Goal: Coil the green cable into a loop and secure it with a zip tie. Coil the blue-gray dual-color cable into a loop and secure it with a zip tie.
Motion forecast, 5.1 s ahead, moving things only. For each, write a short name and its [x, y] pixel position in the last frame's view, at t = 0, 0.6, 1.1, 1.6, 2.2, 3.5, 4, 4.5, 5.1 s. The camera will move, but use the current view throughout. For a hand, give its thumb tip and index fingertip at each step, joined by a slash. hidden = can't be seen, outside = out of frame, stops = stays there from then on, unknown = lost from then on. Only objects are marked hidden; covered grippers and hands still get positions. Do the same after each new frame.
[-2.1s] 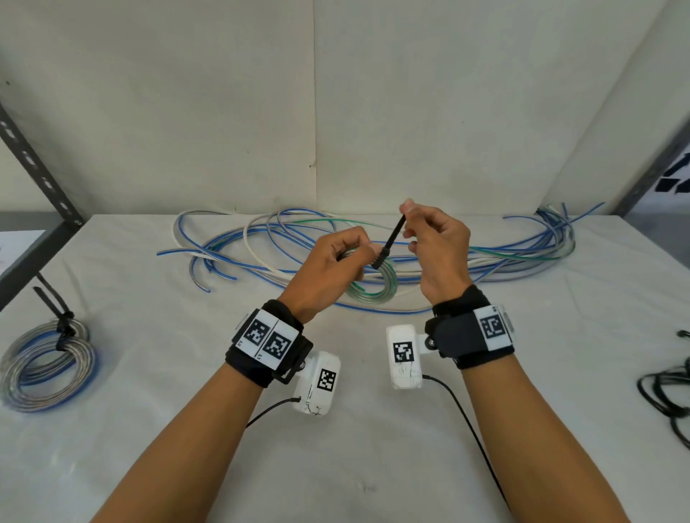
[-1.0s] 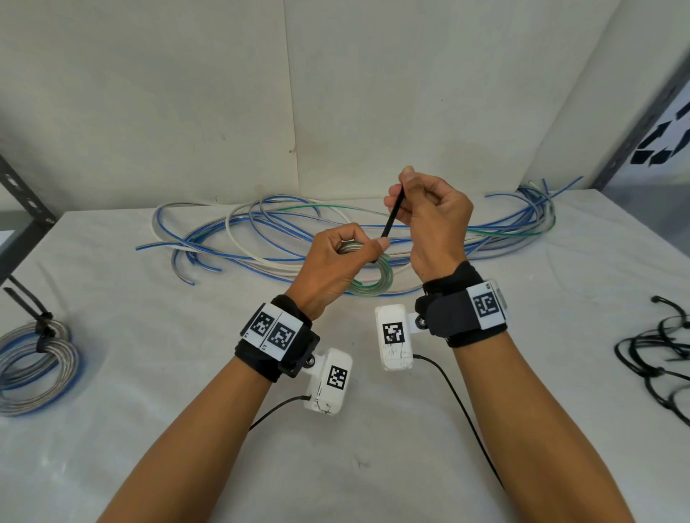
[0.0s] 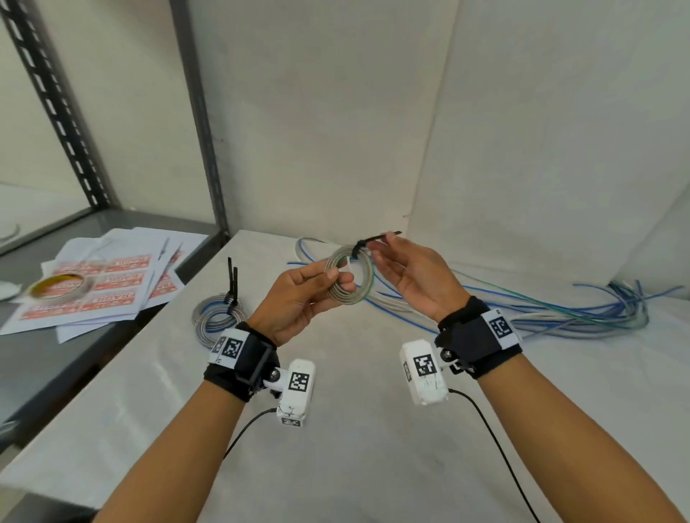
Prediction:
green coiled cable: [350, 274] [287, 310] [219, 330] [222, 349] [216, 337] stops
black zip tie: [372, 239] [282, 264] [229, 290] [224, 282] [224, 297] stops
blue-gray dual-color cable: hidden hidden hidden hidden hidden [418, 251] [472, 210] [452, 222] [401, 280]
left hand: [331, 273]/[345, 267] [273, 301]/[277, 303] [212, 320]/[206, 316] [258, 317]/[246, 328] [379, 302]/[369, 305] [406, 233]/[410, 230] [421, 235]/[432, 236] [455, 224]/[466, 238] [411, 198]/[417, 215]
right hand: [390, 236]/[383, 238] [270, 263]/[281, 266] [241, 330]/[246, 331] [295, 316]/[302, 309] [408, 294]/[415, 289] [451, 288]/[449, 290] [533, 194]/[528, 194] [490, 176]/[477, 188] [485, 250]/[497, 224]

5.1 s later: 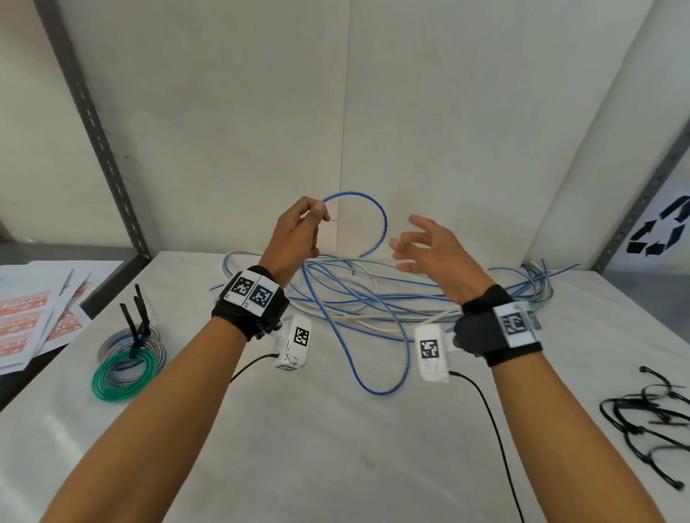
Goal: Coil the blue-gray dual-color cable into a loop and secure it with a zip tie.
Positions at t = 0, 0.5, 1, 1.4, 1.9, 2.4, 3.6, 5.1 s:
blue-gray dual-color cable: [316, 287] [326, 279] [337, 284] [334, 272] [328, 259] [327, 250] [338, 287] [342, 291]
left hand: [316, 204]/[322, 221] [332, 252]/[344, 253] [338, 257]/[341, 255] [329, 248]/[338, 247] [321, 243]/[329, 243] [311, 241]/[319, 242] [346, 251]/[340, 270] [343, 258]/[334, 281]
right hand: [393, 248]/[405, 222] [375, 243]/[374, 241] [372, 250]/[372, 249] [359, 257]/[359, 255] [322, 288]/[337, 262] [346, 279]/[341, 257] [344, 282]/[334, 286] [348, 275]/[343, 270]

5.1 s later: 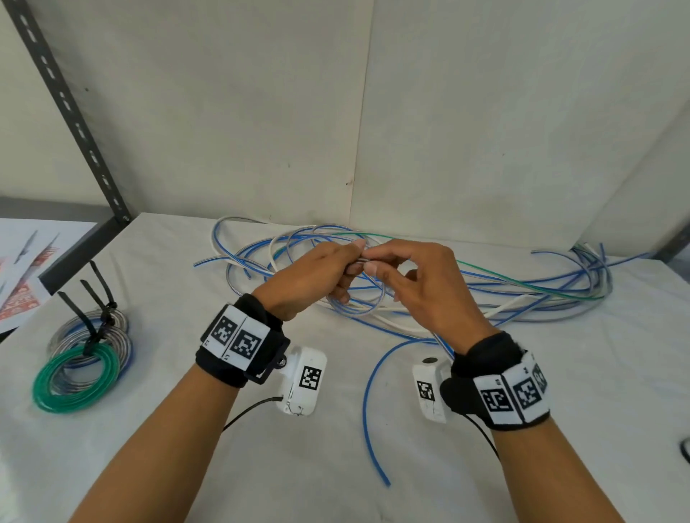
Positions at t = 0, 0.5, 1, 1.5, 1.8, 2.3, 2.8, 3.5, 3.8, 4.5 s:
blue-gray dual-color cable: [358, 286] [344, 239] [369, 258] [357, 229] [354, 259] [345, 281] [344, 255] [355, 248] [351, 276] [354, 263]
left hand: [362, 239]/[349, 272] [314, 192]/[320, 226] [359, 250]/[368, 245] [335, 216]/[348, 221] [352, 239]/[357, 226] [353, 260]/[352, 262] [344, 226]/[348, 226] [342, 223]/[346, 224] [357, 256]/[361, 246] [352, 243]/[356, 232]
right hand: [368, 263]/[361, 256] [363, 246]/[371, 238] [395, 239]/[392, 233] [389, 231]/[397, 227] [376, 255]/[381, 241] [369, 266]/[371, 261] [373, 245]/[378, 241] [376, 242]/[384, 231] [367, 264]/[368, 252] [389, 237]/[388, 229]

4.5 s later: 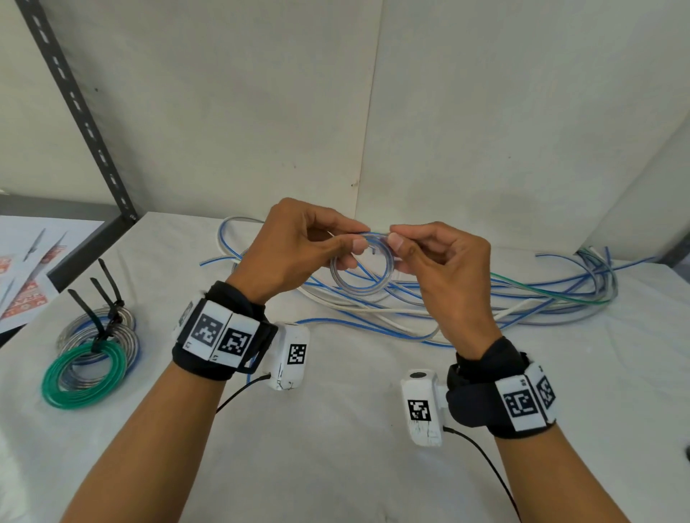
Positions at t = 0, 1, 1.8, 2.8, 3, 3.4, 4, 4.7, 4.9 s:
blue-gray dual-color cable: [361, 264] [361, 241] [361, 274] [354, 245] [365, 261] [372, 273] [364, 235] [370, 238] [378, 232]
left hand: [359, 244]/[363, 233] [348, 228]/[351, 211] [360, 208]/[373, 257] [338, 194]/[338, 233] [354, 222]/[363, 252] [365, 222]/[366, 260] [334, 201]/[342, 229] [363, 197]/[358, 232] [360, 188]/[365, 225]
right hand: [396, 238]/[396, 231] [394, 238]/[394, 232] [387, 256]/[386, 250] [383, 242]/[378, 224] [395, 239]/[382, 226] [390, 247]/[377, 238] [391, 235]/[393, 219] [406, 222]/[408, 217] [418, 213]/[417, 213]

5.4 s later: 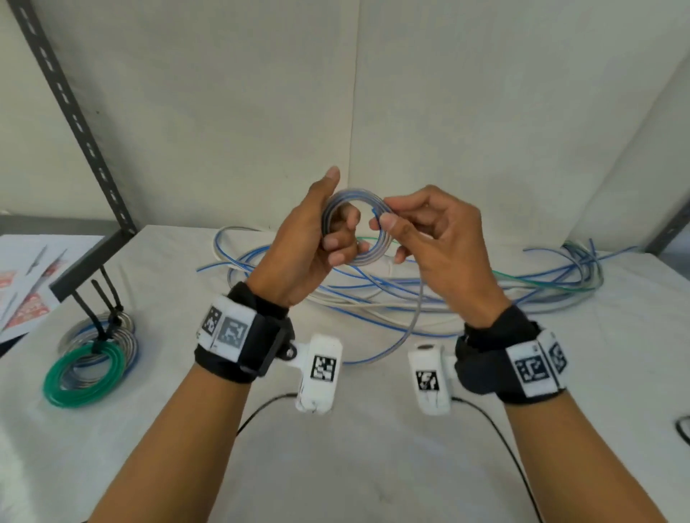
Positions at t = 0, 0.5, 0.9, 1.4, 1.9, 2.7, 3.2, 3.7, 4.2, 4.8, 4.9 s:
blue-gray dual-color cable: [357, 228] [356, 266] [357, 222] [365, 266] [351, 227] [360, 244] [354, 227] [368, 262] [338, 213] [362, 228] [360, 244]
left hand: [339, 177]/[353, 226] [353, 210]/[349, 254] [325, 171]/[340, 216] [357, 209]/[355, 257] [317, 175]/[329, 220] [352, 189]/[349, 238] [326, 173]/[336, 217] [353, 214]/[364, 250] [298, 166]/[314, 205] [338, 174]/[358, 221] [353, 201]/[357, 240]
right hand: [387, 217]/[391, 210] [380, 235]/[371, 228] [395, 218]/[392, 206] [385, 236]/[370, 226] [392, 211]/[380, 195] [401, 219]/[395, 205] [396, 220]/[390, 214] [394, 234]/[384, 221] [380, 224]/[381, 219] [399, 219]/[404, 204] [391, 232]/[394, 217]

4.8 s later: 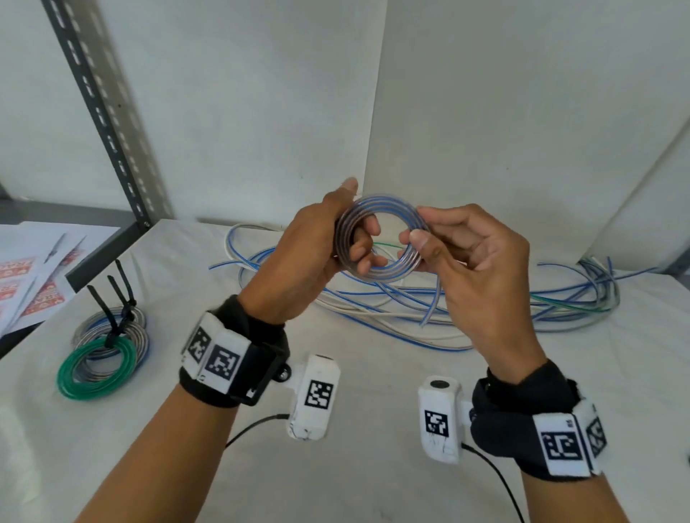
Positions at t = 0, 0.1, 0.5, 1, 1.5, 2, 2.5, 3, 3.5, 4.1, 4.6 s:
blue-gray dual-color cable: [379, 238] [376, 255] [375, 246] [382, 229] [378, 271] [369, 240] [381, 258] [375, 246] [380, 250] [391, 255] [396, 304]
left hand: [358, 183]/[376, 231] [372, 212]/[374, 250] [359, 211]/[365, 237] [350, 190]/[371, 228] [383, 217]/[374, 263] [351, 183]/[350, 231] [368, 242]/[373, 244] [362, 227]/[369, 228] [367, 238]/[366, 222] [376, 244]/[375, 228] [397, 237]/[394, 293]
right hand: [417, 232]/[424, 216] [408, 244]/[412, 230] [422, 234]/[409, 215] [415, 234]/[419, 218] [408, 247]/[401, 227] [405, 241]/[404, 224] [414, 244]/[423, 237] [406, 239]/[413, 224] [420, 236]/[416, 223] [421, 249]/[437, 237] [407, 291]/[419, 279]

